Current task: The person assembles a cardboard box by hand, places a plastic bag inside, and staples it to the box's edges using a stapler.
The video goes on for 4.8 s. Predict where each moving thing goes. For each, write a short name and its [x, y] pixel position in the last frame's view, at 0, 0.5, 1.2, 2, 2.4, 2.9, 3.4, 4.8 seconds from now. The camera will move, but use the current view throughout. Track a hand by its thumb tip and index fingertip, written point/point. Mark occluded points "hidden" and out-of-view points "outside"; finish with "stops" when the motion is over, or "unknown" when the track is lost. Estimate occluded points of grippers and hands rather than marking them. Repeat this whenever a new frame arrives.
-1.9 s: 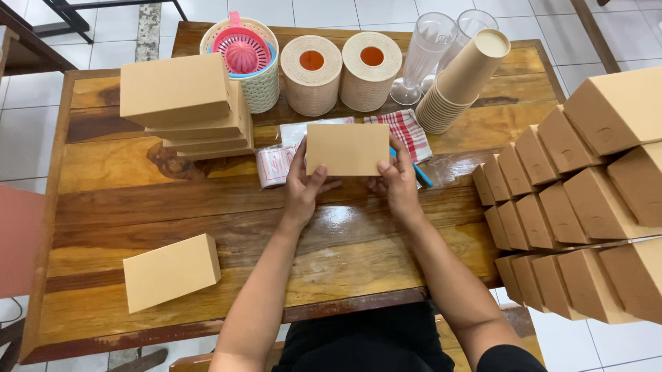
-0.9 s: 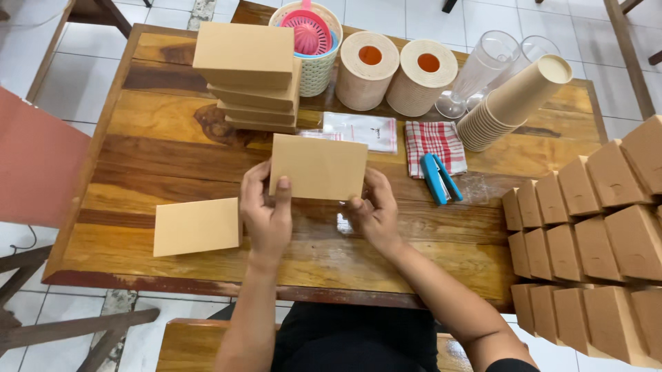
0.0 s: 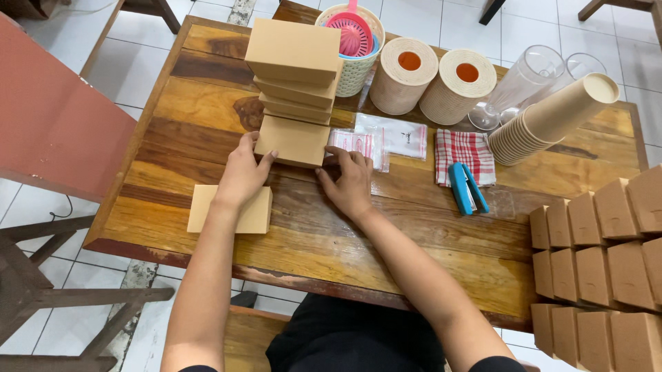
brown cardboard food box: [236, 211] [235, 209] [320, 229] [423, 173] [436, 176] [466, 182] [467, 191] [443, 222]
pack of small plastic bags with red print: [356, 146] [356, 146] [356, 146] [356, 146] [356, 146] [356, 146] [356, 146] [386, 142]
left hand: [274, 151]/[255, 135] [203, 190]/[173, 178] [309, 259]/[285, 233] [408, 186]/[381, 128] [415, 196]/[393, 127] [416, 223]/[423, 159] [409, 242]/[426, 165] [391, 157]/[384, 145]
right hand: [321, 173]/[327, 149] [313, 186]/[320, 159] [345, 257]/[342, 206] [421, 198]/[447, 162] [441, 196]/[453, 164] [523, 171]/[503, 151] [512, 163]/[490, 159] [498, 166]/[478, 174]

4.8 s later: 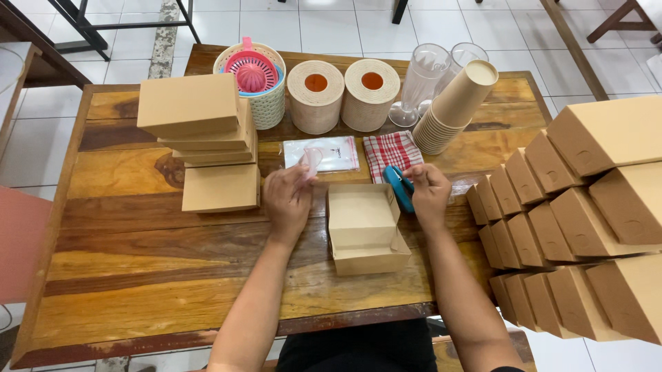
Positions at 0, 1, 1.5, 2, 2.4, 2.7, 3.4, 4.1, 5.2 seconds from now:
pack of small plastic bags with red print: [306, 168] [306, 186] [320, 196] [327, 198] [326, 199] [325, 196] [325, 195] [318, 200] [315, 198]
left hand: [317, 180]/[307, 170] [333, 205]/[330, 202] [338, 204]/[302, 179] [337, 204]/[311, 189] [338, 204]/[319, 185] [336, 199]/[314, 181] [340, 204]/[315, 175] [328, 222]/[310, 182] [313, 195]/[303, 191]
right hand: [416, 163]/[403, 174] [336, 189]/[323, 176] [344, 200]/[320, 188] [348, 192]/[333, 196] [337, 203]/[335, 204] [343, 197]/[335, 197] [339, 193]/[335, 188] [333, 204]/[334, 208] [354, 178]/[359, 176]

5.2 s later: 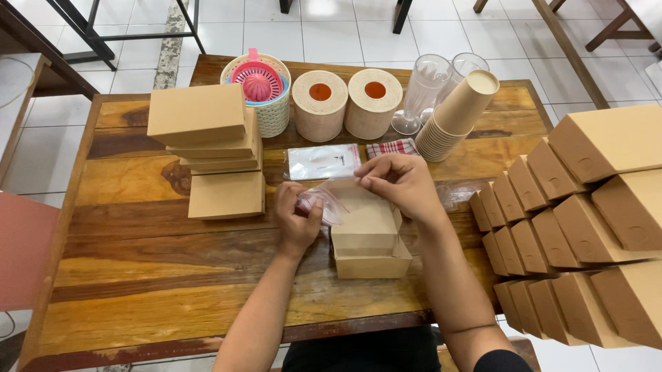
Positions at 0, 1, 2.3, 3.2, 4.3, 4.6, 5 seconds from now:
pack of small plastic bags with red print: [322, 204] [321, 203] [316, 204] [304, 172] [312, 163] stops
small clear plastic bag: [339, 185] hidden [333, 204] [383, 173] [347, 191] [343, 194] [335, 193]
left hand: [319, 200]/[309, 196] [315, 207]/[315, 192] [316, 199]/[306, 197] [304, 173]/[291, 164] [320, 183]/[319, 178] [332, 193]/[321, 185] [336, 192]/[334, 189]
right hand: [361, 183]/[365, 181] [339, 205]/[334, 195] [345, 203]/[347, 203] [399, 174]/[402, 172] [368, 207]/[371, 200] [352, 209]/[345, 183] [346, 195]/[342, 179]

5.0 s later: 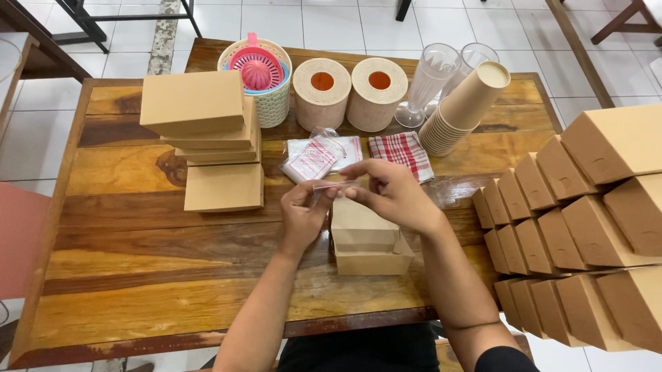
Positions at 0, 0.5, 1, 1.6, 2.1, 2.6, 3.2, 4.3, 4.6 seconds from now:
small clear plastic bag: [335, 188] [349, 180] [329, 185] [334, 192] [335, 188] [328, 182] [341, 183] [379, 204] [397, 219]
left hand: [336, 187]/[334, 184] [321, 179]/[319, 175] [319, 178]/[320, 168] [320, 178]/[327, 169] [323, 177]/[325, 167] [324, 177]/[331, 167] [336, 182]/[341, 181] [333, 181]/[330, 175] [322, 202]/[331, 175]
right hand: [348, 190]/[343, 174] [375, 169]/[384, 134] [346, 178]/[353, 171] [347, 185]/[352, 178] [350, 176]/[336, 151] [345, 182]/[345, 143] [351, 182]/[348, 175] [396, 189]/[394, 189] [382, 205]/[386, 206]

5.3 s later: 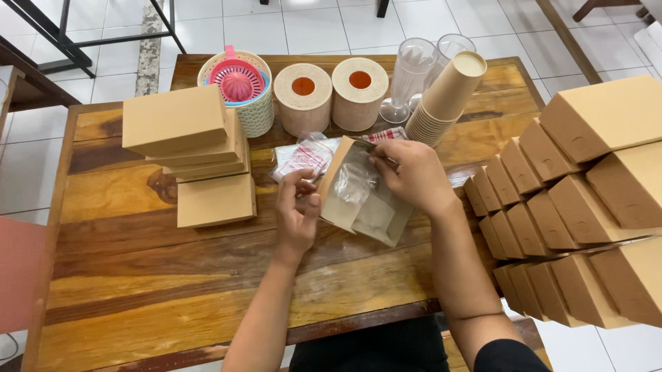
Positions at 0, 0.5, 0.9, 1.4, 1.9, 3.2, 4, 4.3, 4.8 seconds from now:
brown cardboard food box: [367, 192] [365, 222] [368, 227] [368, 219] [362, 236] [366, 220] [308, 218] [293, 227] [289, 224]
small clear plastic bag: [355, 181] [353, 210] [349, 203] [353, 205] [354, 212] [357, 206] [308, 207] stops
blue stapler: [391, 183] [391, 183] [391, 183] [391, 183] [391, 183] [391, 183] [396, 178] [423, 156] [406, 144]
left hand: [318, 195]/[312, 171] [350, 186]/[352, 156] [343, 168]/[345, 163] [349, 177]/[350, 164] [343, 176]/[348, 174] [345, 174]/[346, 168] [288, 177]/[291, 171] stops
right hand: [371, 159]/[376, 158] [366, 186]/[365, 183] [364, 178]/[361, 174] [366, 171]/[363, 170] [366, 176]/[361, 176] [365, 173]/[362, 168] [388, 197]/[407, 184] [451, 150]/[411, 152] [391, 175]/[383, 122]

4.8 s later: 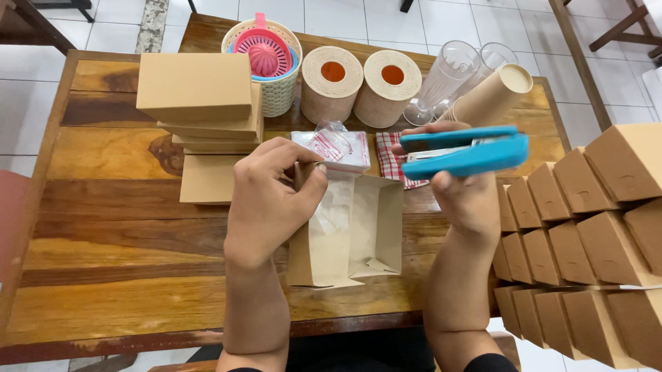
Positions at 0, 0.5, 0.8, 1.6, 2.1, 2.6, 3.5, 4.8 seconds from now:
brown cardboard food box: [344, 227] [350, 223] [357, 228] [360, 241] [358, 242] [356, 244] [351, 235] [364, 241]
small clear plastic bag: [332, 205] [342, 202] [351, 205] [360, 219] [361, 220] [359, 221] [349, 207] [361, 208]
blue stapler: [464, 153] [424, 177] [413, 182] [408, 189] [407, 192] [404, 195] [381, 189] [401, 197]
left hand: [317, 171]/[320, 163] [328, 170]/[331, 163] [340, 174]/[346, 165] [360, 180]/[362, 173] [359, 180]/[361, 173] [358, 183]/[359, 174] [349, 214]/[370, 157] [344, 182]/[362, 171]
right hand: [434, 183]/[428, 123] [391, 206]/[401, 156] [383, 210]/[391, 161] [375, 211]/[383, 166] [373, 211]/[381, 170] [366, 210]/[375, 173] [354, 195]/[364, 170] [379, 208]/[386, 174]

